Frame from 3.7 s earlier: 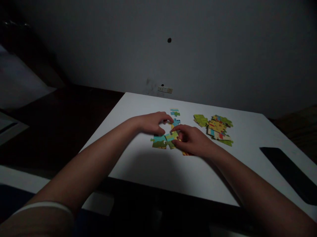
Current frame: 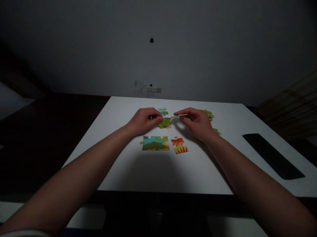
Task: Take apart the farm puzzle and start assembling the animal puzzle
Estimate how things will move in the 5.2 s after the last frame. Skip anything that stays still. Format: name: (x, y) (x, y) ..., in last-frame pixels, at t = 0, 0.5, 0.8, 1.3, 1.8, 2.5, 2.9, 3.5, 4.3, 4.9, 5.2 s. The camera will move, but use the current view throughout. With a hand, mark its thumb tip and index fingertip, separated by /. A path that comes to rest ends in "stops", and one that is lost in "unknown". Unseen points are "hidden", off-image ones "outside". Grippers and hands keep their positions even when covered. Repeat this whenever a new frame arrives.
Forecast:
red and orange puzzle piece: (179, 145) (179, 145) (179, 145) (179, 145) (179, 145) (179, 145) (179, 145) (179, 145) (183, 142) (185, 139) (184, 138)
yellow and lime puzzle piece: (177, 117) (174, 116) (172, 116) (169, 128) (174, 140) (170, 139) (172, 141) (168, 142) stops
yellow animal face puzzle piece: (165, 122) (164, 116) (162, 118) (160, 120) (160, 120) (160, 122) (159, 124) (157, 124) (157, 125) (156, 126) (154, 127)
left hand: (161, 119)/(162, 120) (160, 117)/(161, 117) (157, 117)/(160, 119) (153, 120)/(161, 122) (154, 121)/(160, 123) (162, 135)/(160, 127) (158, 138)/(156, 126) (157, 136)/(156, 126) (156, 135)/(155, 126) (158, 136)/(151, 127) (157, 136)/(149, 128)
right hand: (178, 118)/(176, 116) (178, 120)/(174, 121) (178, 122)/(173, 120) (173, 132)/(170, 123) (176, 142)/(171, 133) (174, 139)/(169, 128) (174, 138)/(177, 134) (170, 137)/(177, 136) (171, 139)/(175, 138) (188, 150)/(179, 136) (184, 145)/(180, 134)

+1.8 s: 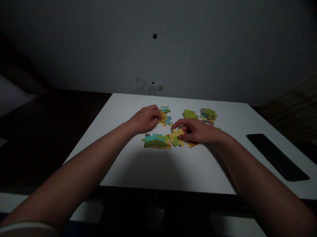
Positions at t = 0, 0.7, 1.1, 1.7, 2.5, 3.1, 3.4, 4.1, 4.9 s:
red and orange puzzle piece: (191, 144) (191, 144) (191, 144) (191, 144) (189, 140) (188, 138) (186, 136) (186, 140) (184, 142)
yellow and lime puzzle piece: (177, 138) (175, 137) (176, 139) (172, 140) (171, 142) (170, 140) stops
yellow animal face puzzle piece: (162, 118) (162, 120) (161, 122) (159, 122) (159, 123) (158, 124) stops
left hand: (156, 119)/(162, 121) (164, 133)/(162, 125) (160, 136)/(158, 124) (159, 134)/(157, 124) (158, 133)/(157, 124) (160, 134)/(153, 125) (159, 134)/(151, 126) stops
right hand: (178, 140)/(173, 131) (176, 137)/(171, 126) (176, 136)/(180, 132) (172, 135)/(179, 135) (173, 137)/(177, 136) (190, 148)/(181, 134) (186, 144)/(182, 132) (189, 146)/(183, 137) (185, 149)/(183, 138)

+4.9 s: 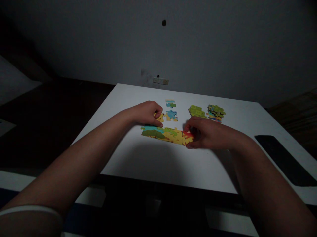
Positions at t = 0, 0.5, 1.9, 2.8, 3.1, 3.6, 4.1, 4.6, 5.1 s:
yellow animal face puzzle piece: (159, 117) (160, 115) (174, 112) (173, 119) (172, 122) (174, 119) (171, 122) (174, 121) (180, 119)
left hand: (160, 126)/(153, 119) (160, 122)/(155, 118) (173, 118)/(174, 105) (172, 118)/(172, 114) (172, 115)/(172, 116) (171, 120)/(173, 116) (171, 117)/(171, 113) (173, 118)/(171, 116) (167, 132)/(167, 128)
right hand: (187, 145)/(186, 134) (186, 137)/(180, 129) (176, 120)/(181, 117) (178, 116)/(176, 114) (177, 120)/(175, 114) (179, 118)/(177, 115) (177, 120)/(176, 124) (178, 121)/(173, 114) (183, 120)/(180, 115)

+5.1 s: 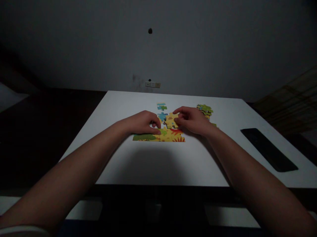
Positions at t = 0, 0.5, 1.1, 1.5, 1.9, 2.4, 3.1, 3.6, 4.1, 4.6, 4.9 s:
yellow animal face puzzle piece: (171, 121) (173, 124) (174, 125) (168, 127) stops
blue and yellow puzzle piece: (162, 118) (162, 118) (162, 118) (162, 118) (162, 118) (162, 118) (162, 118) (165, 113) (168, 114) stops
left hand: (160, 134)/(161, 131) (159, 138)/(157, 134) (159, 138)/(156, 135) (161, 140)/(158, 136) (161, 139)/(157, 136) (161, 139)/(155, 135) (161, 139)/(156, 135) (161, 132)/(164, 128) (164, 132)/(165, 129) (162, 131)/(165, 131) (163, 132)/(165, 133)
right hand: (174, 121)/(172, 116) (175, 123)/(176, 121) (176, 123)/(175, 121) (170, 123)/(171, 121) (168, 124)/(170, 123) (169, 126)/(167, 124) (171, 126)/(165, 128) (172, 120)/(165, 118) (172, 118)/(169, 118) (181, 113)/(176, 114) (197, 109)/(193, 106)

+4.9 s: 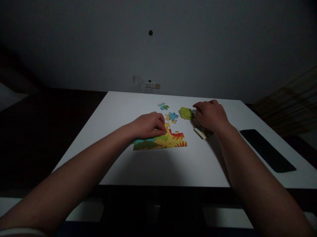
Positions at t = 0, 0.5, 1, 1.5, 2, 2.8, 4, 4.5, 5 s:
red and orange puzzle piece: (179, 140) (179, 140) (179, 138) (179, 139) (177, 147) stops
yellow and lime puzzle piece: (167, 141) (167, 141) (167, 139) (167, 140) (163, 148) stops
green crocodile puzzle piece: (186, 113) (184, 113) (178, 116) (177, 116) (174, 118) (167, 122) (150, 129) (150, 128) (150, 118)
left hand: (164, 133)/(166, 134) (162, 131)/(168, 131) (164, 127)/(167, 124) (163, 141)/(166, 122) (161, 143)/(165, 128) (165, 121)/(163, 123) (148, 126)/(145, 124) (151, 138)/(153, 125) (150, 123)/(152, 118)
right hand: (197, 110)/(193, 107) (184, 114)/(184, 109) (180, 112)/(176, 109) (180, 114)/(176, 108) (177, 118)/(173, 113) (173, 121)/(170, 120) (174, 124)/(169, 118) (175, 122)/(171, 119) (176, 123)/(172, 116)

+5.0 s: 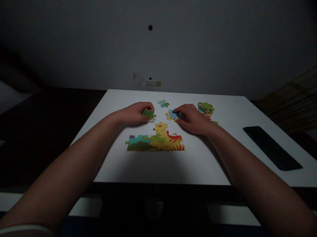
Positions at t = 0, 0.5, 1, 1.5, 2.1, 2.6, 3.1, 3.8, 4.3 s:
blue and yellow puzzle piece: (172, 115) (172, 115) (172, 115) (172, 118) (172, 120) (172, 122) (161, 121) (150, 122) (151, 126)
green crocodile puzzle piece: (149, 115) (148, 112) (151, 114) (146, 108) (147, 109) hidden hidden hidden (147, 107)
left hand: (149, 121)/(151, 115) (145, 115)/(153, 108) (148, 115)/(153, 110) (144, 108)/(145, 103) (145, 110)/(146, 105) (152, 115)/(155, 114) (159, 120)/(166, 112) (148, 123)/(152, 119) (151, 128)/(153, 124)
right hand: (176, 120)/(172, 113) (175, 120)/(171, 115) (176, 121)/(171, 113) (175, 118)/(171, 112) (174, 115)/(174, 116) (172, 116)/(172, 115) (168, 124)/(165, 116) (175, 119)/(172, 116) (176, 118)/(174, 112)

